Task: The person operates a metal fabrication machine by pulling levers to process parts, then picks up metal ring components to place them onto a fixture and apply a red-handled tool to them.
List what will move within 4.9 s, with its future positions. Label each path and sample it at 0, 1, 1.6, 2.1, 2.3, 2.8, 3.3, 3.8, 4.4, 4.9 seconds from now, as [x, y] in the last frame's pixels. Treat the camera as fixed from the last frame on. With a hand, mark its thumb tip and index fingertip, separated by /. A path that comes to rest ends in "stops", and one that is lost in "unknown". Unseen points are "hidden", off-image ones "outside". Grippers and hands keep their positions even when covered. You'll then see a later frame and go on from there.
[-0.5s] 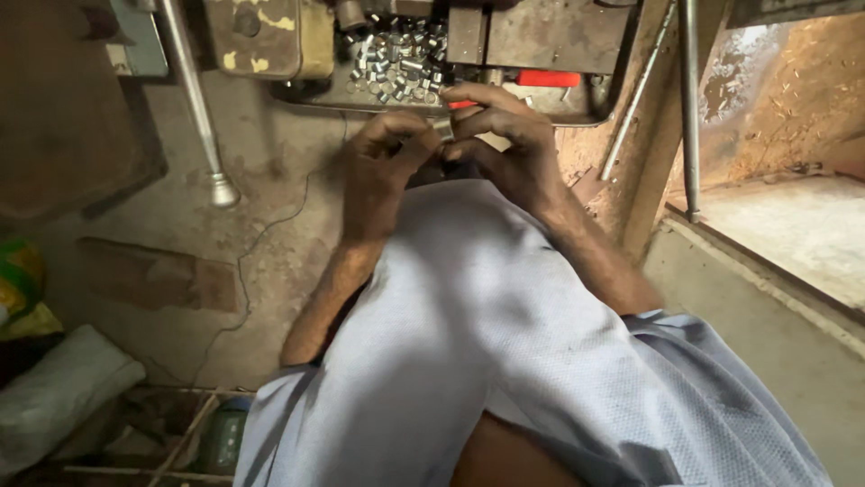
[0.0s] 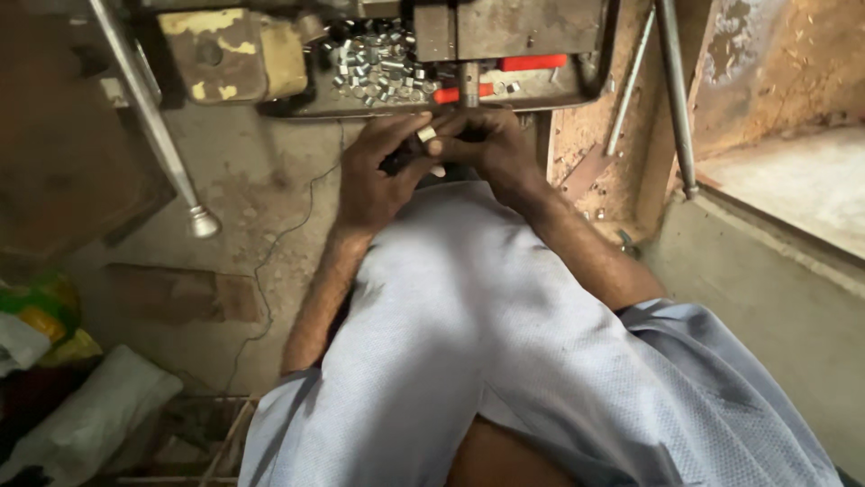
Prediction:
small metal ring: [426, 134] [318, 157] [390, 113] [450, 91] [450, 92] [453, 95] [450, 95] [450, 94] [455, 97] [446, 93]
red plastic tool handle: [532, 62] [516, 66] [596, 88] [533, 110] [519, 103] [518, 100] [514, 95] [509, 102] [520, 110] [504, 114]
left hand: [435, 155]/[425, 115] [327, 152]/[317, 139] [385, 123]/[381, 92] [434, 107]/[448, 65] [444, 111]/[456, 64] [451, 111]/[455, 71] [449, 105]/[453, 69] [453, 107]/[453, 75] [457, 124]/[464, 64] [458, 107]/[464, 70]
right hand: [433, 146]/[430, 139] [491, 69]/[506, 64] [566, 93]/[598, 79] [542, 135]/[562, 93] [524, 132]/[536, 95] [521, 121]/[532, 98] [520, 116]/[527, 95] [510, 122]/[516, 101] [533, 105]/[525, 91] [491, 129]/[496, 92]

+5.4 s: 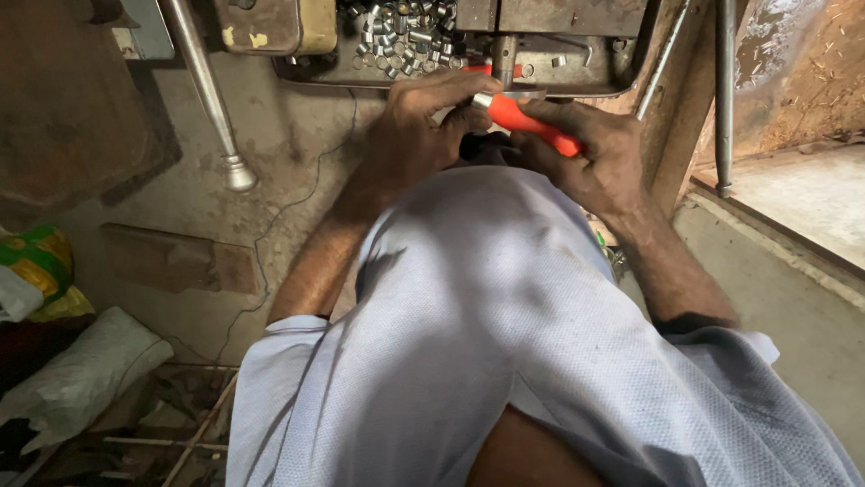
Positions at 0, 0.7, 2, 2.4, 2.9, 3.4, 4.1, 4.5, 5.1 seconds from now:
small metal ring: [482, 100] [485, 106] [470, 142] [400, 125] hidden hidden hidden hidden hidden
red plastic tool handle: [532, 126] [532, 132] [527, 164] [604, 130] [578, 40] stops
left hand: [490, 119]/[501, 87] [496, 123]/[500, 92] [465, 146]/[469, 127] [410, 129]/[407, 108] [409, 98]/[358, 79] [459, 158]/[471, 145] unknown
right hand: [525, 140]/[532, 102] [520, 141]/[529, 108] [530, 174]/[526, 143] [613, 127]/[600, 133] [576, 143]/[568, 145] [758, 117]/[733, 119] [608, 102]/[628, 101] [622, 48]/[645, 39] [651, 68]/[656, 65]

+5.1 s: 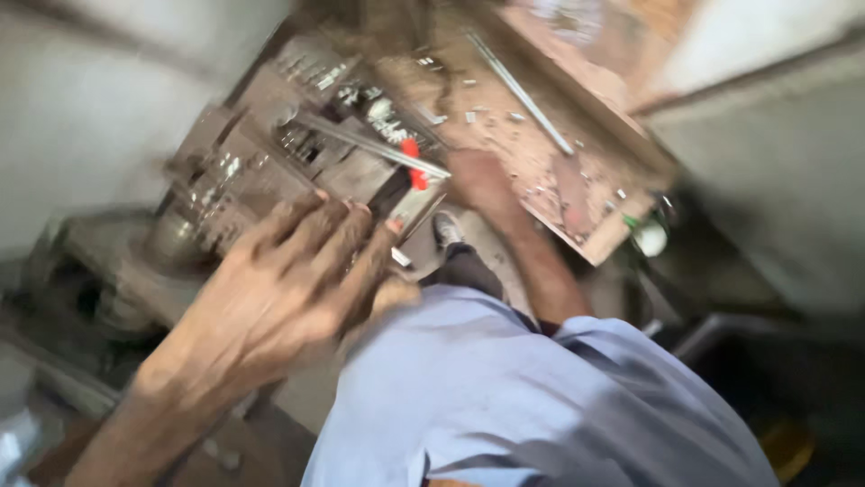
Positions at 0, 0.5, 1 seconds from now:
left hand: [381, 298]/[379, 223] [213, 420]/[131, 430] [163, 465]/[127, 467]
right hand: [445, 181]/[448, 173] [368, 136]/[376, 98] [388, 105]/[424, 72]

